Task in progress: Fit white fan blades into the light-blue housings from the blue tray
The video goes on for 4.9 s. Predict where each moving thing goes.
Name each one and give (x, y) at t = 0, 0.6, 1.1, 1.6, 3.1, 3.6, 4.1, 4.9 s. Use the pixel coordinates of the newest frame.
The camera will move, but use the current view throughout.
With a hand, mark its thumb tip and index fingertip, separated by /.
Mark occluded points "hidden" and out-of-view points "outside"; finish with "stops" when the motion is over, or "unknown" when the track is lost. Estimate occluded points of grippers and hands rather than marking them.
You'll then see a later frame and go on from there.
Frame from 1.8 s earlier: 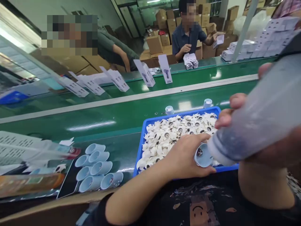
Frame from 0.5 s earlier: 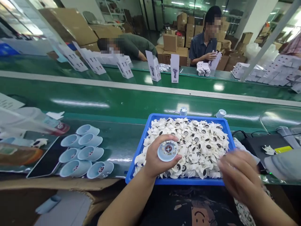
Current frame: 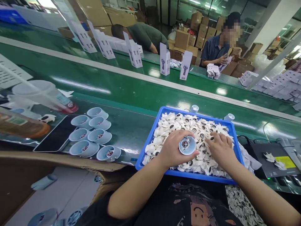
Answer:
translucent dispenser bottle with green top: (293, 153) (293, 153) (293, 153) hidden hidden hidden hidden outside
light-blue fan housing: (187, 146) (186, 141) (196, 159) (195, 161) (167, 105) (176, 108) stops
light-blue fan housing: (109, 153) (109, 153) (109, 153) (109, 153) hidden (115, 145) (211, 141) (238, 189)
left hand: (201, 152)/(194, 138) (195, 149)/(188, 133) (199, 164)/(208, 152) (200, 165)/(206, 150) (166, 103)/(163, 99) (113, 153)/(119, 141) (202, 138)/(204, 126) (249, 205)/(242, 185)
right hand: (212, 145)/(206, 142) (206, 145)/(202, 141) (202, 162)/(198, 159) (203, 162)/(198, 158) unknown

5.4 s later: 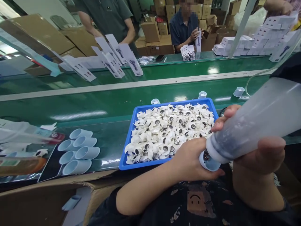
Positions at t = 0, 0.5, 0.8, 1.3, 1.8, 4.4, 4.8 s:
translucent dispenser bottle with green top: (259, 116) (251, 105) (251, 105) (251, 105) (251, 105) (252, 104) (250, 104)
light-blue fan housing: (210, 161) (160, 135) (160, 138) (163, 138) (169, 140) (138, 103) (138, 103)
light-blue fan housing: (81, 134) (81, 134) (81, 134) (81, 134) (81, 134) (187, 144) (207, 155)
left hand: (227, 175)/(221, 152) (172, 139)/(165, 128) (175, 142)/(167, 129) (177, 144)/(170, 130) (178, 145)/(171, 130) (187, 154)/(195, 132) (216, 162)/(212, 148)
right hand: (275, 143)/(233, 113) (200, 150)/(197, 145) (192, 131)/(191, 132) (192, 133)/(193, 134) (186, 132)/(180, 128) (248, 106)/(268, 88) (275, 120)/(224, 106)

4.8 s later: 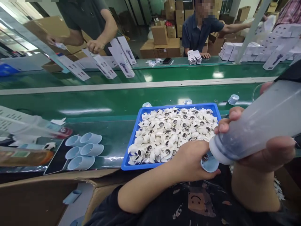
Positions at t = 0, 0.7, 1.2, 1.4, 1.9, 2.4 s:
translucent dispenser bottle with green top: (261, 119) (249, 128) (256, 118) stops
light-blue fan housing: (210, 162) (214, 169) (123, 138) (131, 142) (151, 146) (175, 155)
white fan blade: hidden hidden hidden hidden (190, 143) (184, 147)
left hand: (219, 171)/(215, 156) (222, 186)/(222, 155) (142, 137)/(137, 125) (156, 140)/(148, 128) (168, 151)/(157, 130) (178, 155)/(183, 139)
right hand: (289, 140)/(232, 116) (280, 150)/(236, 119) (203, 162)/(192, 159) (190, 140)/(187, 143) (192, 143)/(186, 136) (183, 150)/(180, 152)

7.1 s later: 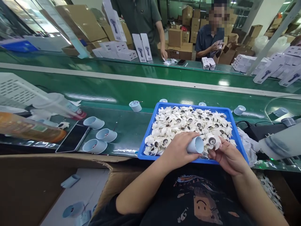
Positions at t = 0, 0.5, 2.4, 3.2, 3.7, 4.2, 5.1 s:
translucent dispenser bottle with green top: (283, 142) (283, 142) (283, 142) outside outside (296, 139) (296, 139)
light-blue fan housing: hidden hidden (209, 140) (233, 173) (227, 168) (171, 133) (177, 133)
white fan blade: (213, 141) (198, 146) hidden hidden hidden hidden hidden
left hand: (200, 153)/(200, 137) (197, 151)/(202, 136) (208, 149)/(222, 124) (250, 187)/(241, 169) (232, 182)/(234, 156) (183, 136)/(175, 125) (187, 137)/(182, 128)
right hand: (215, 142)/(211, 143) (196, 147)/(193, 147) (288, 143)/outside unknown

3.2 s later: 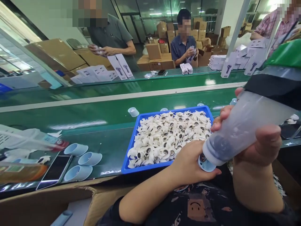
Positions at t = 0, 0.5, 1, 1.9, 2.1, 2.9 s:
translucent dispenser bottle with green top: (252, 113) (244, 119) (239, 119) stops
light-blue fan housing: (206, 163) (203, 160) (147, 141) (157, 139) (157, 139) (175, 152)
left hand: (221, 172)/(214, 157) (209, 172)/(207, 147) (159, 140)/(151, 132) (166, 140)/(160, 133) (166, 140)/(161, 133) (181, 160)/(178, 140)
right hand: (274, 130)/(235, 111) (262, 113)/(231, 90) (204, 147)/(201, 147) (205, 145)/(204, 148) (205, 145)/(204, 148) (187, 151)/(183, 146)

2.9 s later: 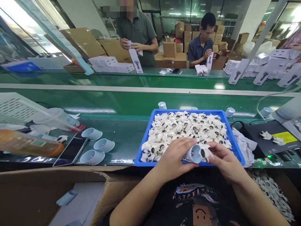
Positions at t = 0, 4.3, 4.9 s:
light-blue fan housing: (193, 154) (134, 110) (134, 110)
light-blue fan housing: (92, 134) (154, 131) (159, 133)
left hand: (197, 163)/(198, 143) (160, 131)/(153, 122) (172, 136)/(163, 125)
right hand: (207, 156)/(202, 149) (195, 147)/(190, 145) (188, 140)/(186, 141)

